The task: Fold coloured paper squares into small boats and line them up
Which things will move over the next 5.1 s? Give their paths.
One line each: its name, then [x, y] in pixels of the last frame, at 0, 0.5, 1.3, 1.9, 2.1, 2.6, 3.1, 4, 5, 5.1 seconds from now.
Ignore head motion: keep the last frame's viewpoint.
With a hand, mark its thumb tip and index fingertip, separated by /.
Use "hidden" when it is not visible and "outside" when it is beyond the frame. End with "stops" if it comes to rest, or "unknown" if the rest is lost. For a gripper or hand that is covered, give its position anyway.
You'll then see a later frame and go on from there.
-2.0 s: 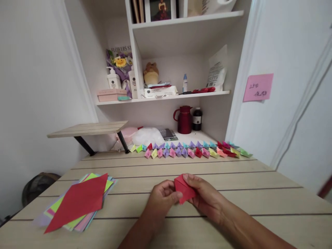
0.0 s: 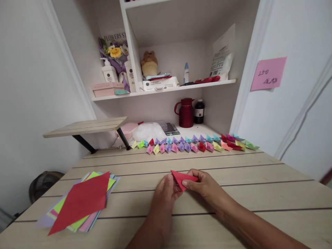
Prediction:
folded red origami paper: [183, 180] [174, 184] [185, 182] [187, 180] [188, 180] [183, 184] [179, 186] [181, 187] [185, 188] [187, 192]
left hand: [172, 174]/[181, 177] [173, 177]/[175, 186] [176, 177]/[179, 180] [170, 176]/[178, 185] [170, 176]/[182, 186] [178, 181]/[179, 190] [177, 178]/[181, 179] [176, 180]/[180, 181] [179, 182]/[180, 190] [181, 184]/[182, 189]
right hand: [182, 183]/[190, 185] [180, 188]/[180, 200] [185, 178]/[188, 191] [187, 176]/[187, 181] [188, 175]/[187, 180] [181, 182]/[185, 193] [191, 169]/[183, 177] [186, 179]/[179, 178] [184, 192]/[185, 186] [186, 193]/[189, 192]

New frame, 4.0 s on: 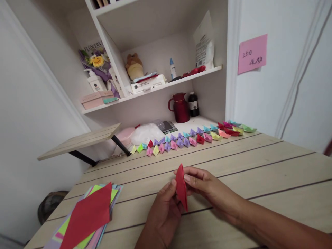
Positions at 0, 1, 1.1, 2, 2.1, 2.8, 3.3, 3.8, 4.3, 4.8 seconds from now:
folded red origami paper: [181, 187] [186, 187] [189, 191] [183, 184] [185, 187] [187, 188] [190, 195] [192, 200] [192, 206] [186, 209]
left hand: [175, 180]/[181, 180] [179, 181]/[182, 189] [182, 183]/[184, 187] [173, 187]/[176, 184] [173, 190]/[176, 189] [170, 188]/[174, 183] [181, 193]/[184, 192] [181, 198]/[187, 199] [181, 202]/[187, 200] [160, 214]/[171, 192]
right hand: [184, 177]/[177, 178] [185, 191]/[186, 184] [188, 192]/[191, 189] [191, 190]/[188, 189] [193, 191]/[191, 192] [192, 184]/[193, 184] [194, 190]/[192, 189] [201, 203]/[191, 192] [191, 197]/[191, 193] [192, 205]/[186, 191]

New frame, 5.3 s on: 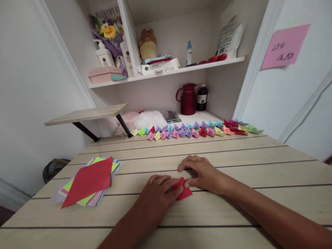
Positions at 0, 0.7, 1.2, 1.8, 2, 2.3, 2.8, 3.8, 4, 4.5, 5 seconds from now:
folded red origami paper: [182, 190] [181, 191] [182, 190] [188, 185] [186, 184] [186, 183] [186, 184] [187, 186] [188, 187] [180, 171] [180, 170]
left hand: [177, 197]/[187, 189] [172, 209]/[180, 197] [174, 203]/[179, 189] [181, 190]/[184, 189] [183, 190]/[184, 186] [184, 188]/[184, 187] [179, 179]/[178, 183] [184, 188]/[178, 181] [185, 188]/[179, 182] [179, 177]/[174, 171] [176, 173]/[180, 178]
right hand: [186, 185]/[181, 173] [181, 180]/[182, 182] [180, 179]/[176, 182] [196, 193]/[188, 180] [194, 187]/[191, 183] [193, 187]/[188, 183] [189, 177]/[192, 179] [191, 180]/[187, 176] [189, 182]/[185, 174] [184, 166]/[186, 167] [183, 170]/[178, 167]

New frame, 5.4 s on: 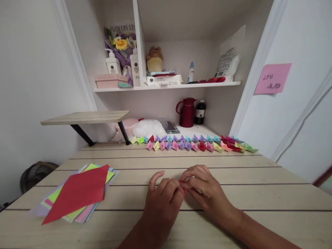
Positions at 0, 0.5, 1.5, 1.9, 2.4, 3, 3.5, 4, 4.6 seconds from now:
folded red origami paper: [184, 187] [181, 184] [175, 191] [174, 187] [173, 187] [171, 188] [174, 187] [176, 186] [172, 182]
left hand: [179, 191]/[185, 195] [177, 188]/[178, 190] [172, 197]/[173, 200] [171, 188]/[170, 195] [170, 187]/[167, 191] [163, 182]/[167, 177] [174, 206]/[173, 188] [171, 200]/[172, 188] [165, 182]/[168, 181]
right hand: [186, 183]/[183, 189] [183, 188]/[188, 188] [182, 194]/[180, 196] [177, 187]/[178, 192] [177, 186]/[180, 188] [180, 188]/[171, 187] [185, 193]/[172, 187] [186, 188]/[177, 186] [177, 187]/[173, 183]

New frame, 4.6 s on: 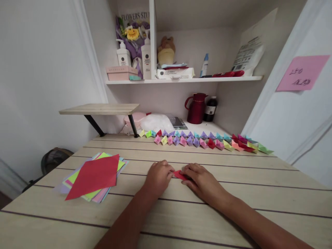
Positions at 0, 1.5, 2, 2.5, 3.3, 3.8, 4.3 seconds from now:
folded red origami paper: [179, 175] [185, 167] [187, 163] [198, 173] [194, 171] stops
left hand: [173, 175]/[176, 174] [182, 165]/[188, 173] [185, 165]/[183, 171] [193, 171]/[197, 178] [187, 168]/[187, 174] stops
right hand: [185, 180]/[181, 176] [188, 167]/[188, 170] [193, 164]/[193, 171] [200, 168]/[193, 164] [199, 169]/[203, 167] [198, 169]/[193, 174] [197, 169]/[189, 173]

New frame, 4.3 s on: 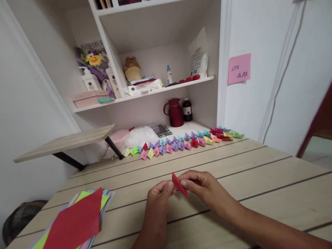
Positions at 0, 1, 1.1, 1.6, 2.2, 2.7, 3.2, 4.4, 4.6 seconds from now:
folded red origami paper: [179, 185] [186, 187] [185, 188] [183, 196] [173, 190] [176, 190] [177, 192] [175, 189] [173, 187]
left hand: [173, 182]/[177, 187] [173, 182]/[188, 181] [175, 183]/[190, 182] [179, 186]/[186, 200] [170, 182]/[177, 188] [171, 184]/[175, 194] [171, 183]/[174, 186] stops
right hand: [181, 182]/[175, 189] [187, 184]/[182, 186] [187, 185]/[182, 189] [187, 191]/[186, 195] [181, 180]/[176, 184] [175, 199]/[181, 199] [175, 197]/[182, 204] [182, 191]/[176, 191] [184, 176]/[179, 169]

